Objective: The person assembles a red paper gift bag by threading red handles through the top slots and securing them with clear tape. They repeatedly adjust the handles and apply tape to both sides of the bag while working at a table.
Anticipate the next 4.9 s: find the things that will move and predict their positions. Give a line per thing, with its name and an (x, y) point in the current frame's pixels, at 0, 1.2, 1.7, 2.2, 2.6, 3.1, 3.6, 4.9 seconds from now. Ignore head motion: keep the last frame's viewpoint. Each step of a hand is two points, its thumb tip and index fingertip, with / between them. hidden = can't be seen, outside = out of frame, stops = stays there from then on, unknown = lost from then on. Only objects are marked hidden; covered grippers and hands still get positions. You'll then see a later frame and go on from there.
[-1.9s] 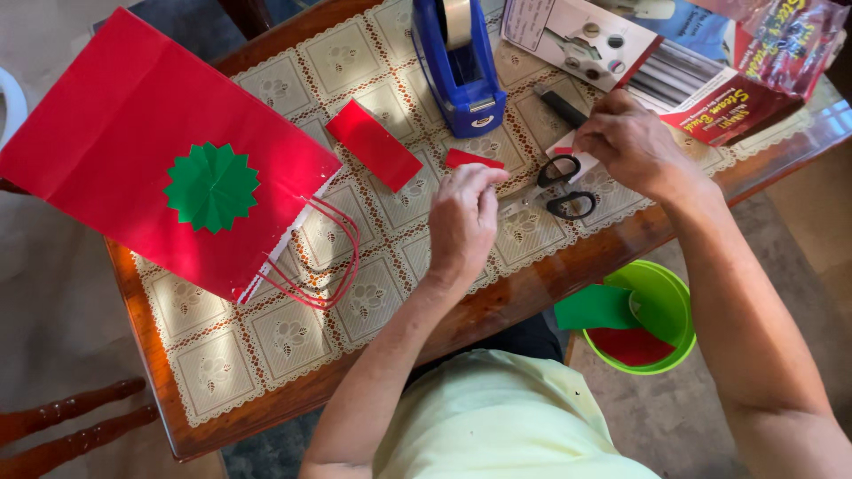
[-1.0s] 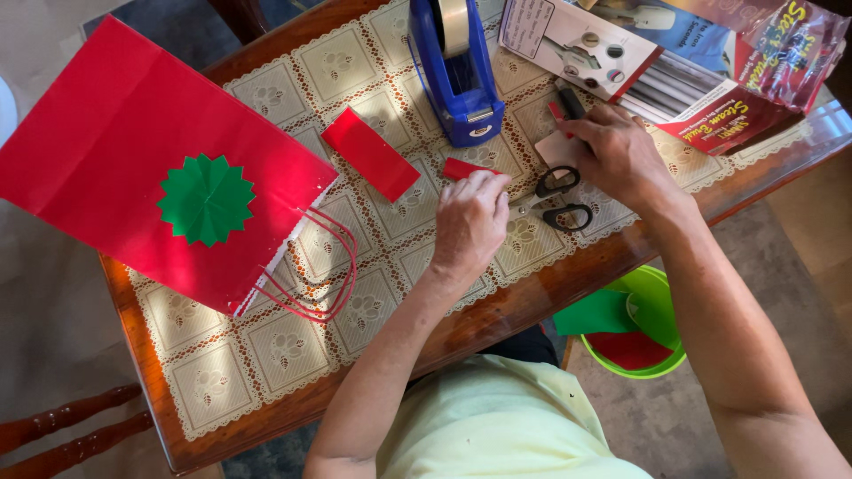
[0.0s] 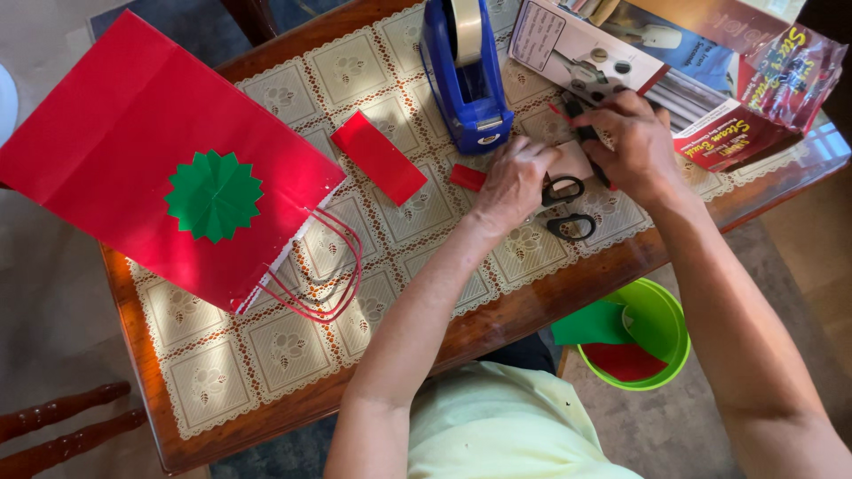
small narrow red paper strip: (469, 177) (469, 177) (469, 177) (469, 177) (469, 177) (469, 177) (469, 177) (490, 190)
black and red utility knife: (588, 140) (580, 155) stops
small pale scrap of tape: hidden (677, 314) (681, 345) (668, 330) (680, 335) (681, 337) (676, 347) hidden
left hand: (541, 166)/(557, 155) (660, 306)/(670, 300) (676, 333)/(679, 336) (667, 326)/(668, 308) (669, 322)/(670, 312) (676, 328)/(675, 316) (671, 339)/(669, 338) (477, 178)/(488, 166)
right hand: (587, 148)/(579, 125) (700, 318)/(696, 309) (702, 355)/(698, 346) (685, 341)/(678, 329) (703, 340)/(693, 330) (691, 341)/(690, 329) (683, 356)/(685, 351) (516, 101)/(512, 110)

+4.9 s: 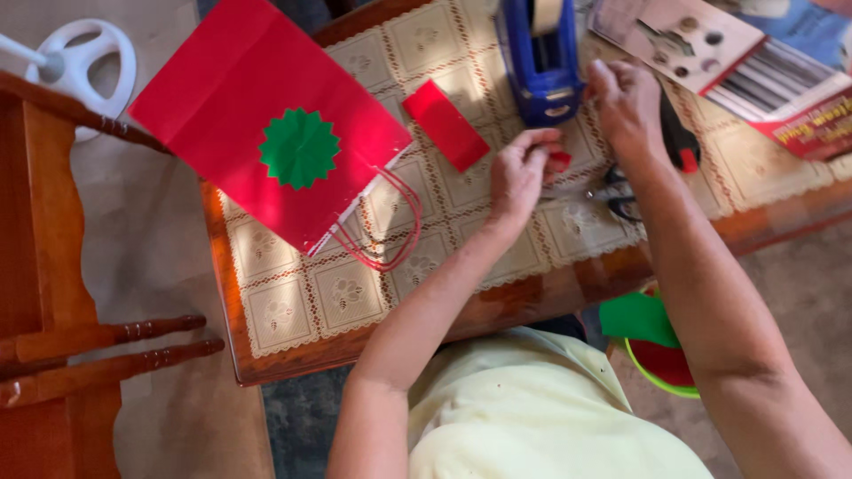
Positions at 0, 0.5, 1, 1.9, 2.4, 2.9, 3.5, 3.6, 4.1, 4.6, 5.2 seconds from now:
red paper gift bag with green rosette: (270, 126) (270, 126) (270, 126) (305, 131) (312, 149) (324, 152) (317, 143) (308, 139) (336, 184) (355, 188) (347, 201)
piece of clear tape: hidden hidden (554, 40) (442, 127) (387, 170) hidden hidden hidden hidden hidden hidden
left hand: (544, 147)/(557, 136) (569, 130)/(579, 115) (477, 243)/(479, 228) (294, 203)/(291, 197) (253, 209)/(250, 198) (250, 207)/(252, 196) (240, 191)/(237, 181) (209, 177)/(209, 167) (112, 79)/(140, 87) (124, 87)/(153, 92) (126, 98)/(155, 105)
right hand: (594, 68)/(589, 78) (569, 78)/(569, 76) (569, 61)/(571, 54) (396, 202)/(384, 181) (397, 190)/(370, 182) (387, 198)/(371, 181) (356, 216)/(332, 214) (359, 222)/(330, 220) (348, 197)/(324, 161) (338, 153)/(304, 133) (280, 139)/(289, 160)

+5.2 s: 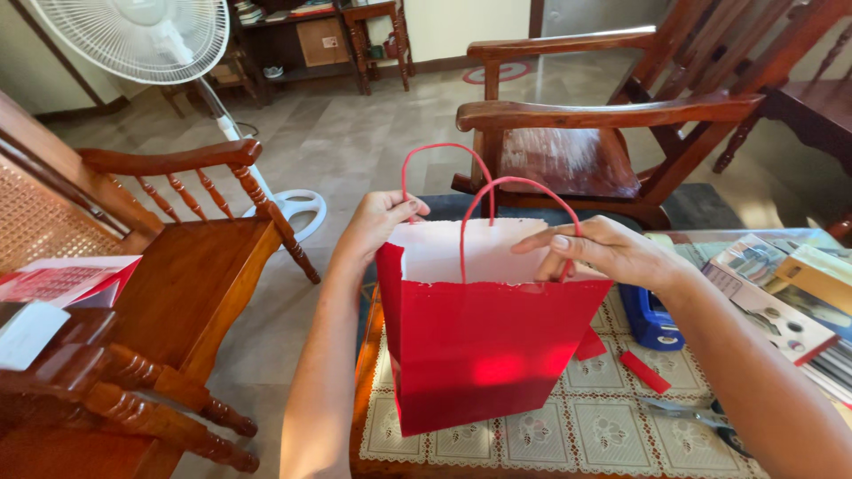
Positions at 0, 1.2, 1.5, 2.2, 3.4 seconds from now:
red paper gift bag with green rosette: (486, 326) (475, 306) (483, 303) (467, 276) (460, 300)
left hand: (416, 203)/(424, 212) (412, 194)/(425, 201) (418, 203)/(433, 206) (426, 215)/(439, 215) (496, 298)/(499, 285)
right hand: (551, 245)/(527, 263) (576, 236)/(559, 232) (573, 268)/(562, 262) (563, 316)/(537, 302) (506, 362)/(504, 377)

